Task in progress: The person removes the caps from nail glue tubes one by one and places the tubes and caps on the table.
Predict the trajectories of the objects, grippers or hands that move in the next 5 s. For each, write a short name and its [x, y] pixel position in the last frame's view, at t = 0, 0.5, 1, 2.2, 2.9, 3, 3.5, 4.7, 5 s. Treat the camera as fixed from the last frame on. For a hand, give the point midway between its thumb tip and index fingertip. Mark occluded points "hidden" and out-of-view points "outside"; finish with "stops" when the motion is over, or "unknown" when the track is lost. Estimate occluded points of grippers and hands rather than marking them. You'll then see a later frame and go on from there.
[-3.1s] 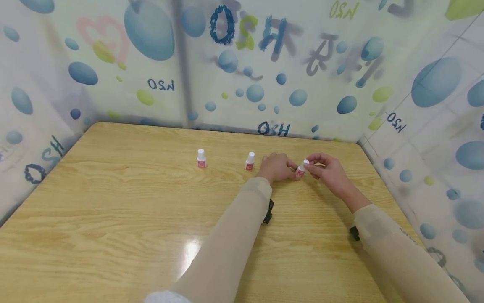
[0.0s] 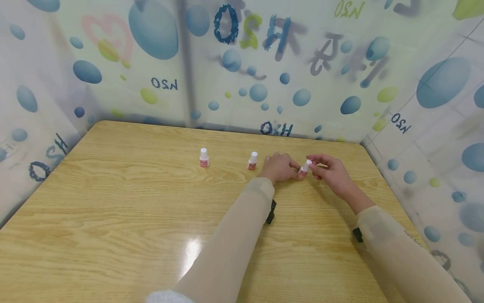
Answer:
white nail glue cap: [309, 163] [309, 163] [308, 163] [309, 162] [309, 162] [309, 162] [313, 160] [317, 157] [318, 157]
right hand: [304, 162] [304, 163] [304, 162] [304, 162] [305, 162] [305, 161] [310, 159] [315, 155] [315, 155]

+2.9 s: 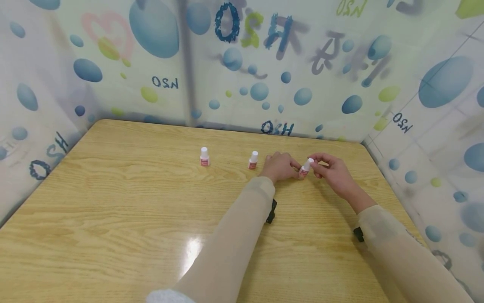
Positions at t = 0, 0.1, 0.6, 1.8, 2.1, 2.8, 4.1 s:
white nail glue cap: [310, 162] [310, 162] [314, 159] [318, 157] [319, 157] [333, 150] [318, 164]
right hand: [306, 161] [306, 161] [311, 158] [316, 154] [316, 154] [330, 148] [311, 163]

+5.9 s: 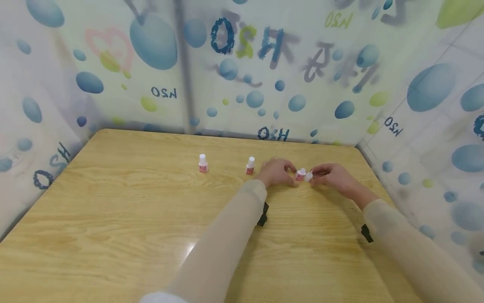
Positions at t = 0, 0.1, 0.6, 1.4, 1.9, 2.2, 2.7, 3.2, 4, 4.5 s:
left hand: [293, 177] [292, 177] [292, 165] [241, 169] [243, 174] stops
right hand: [307, 175] [310, 171] [303, 142] [252, 151] [244, 157] stops

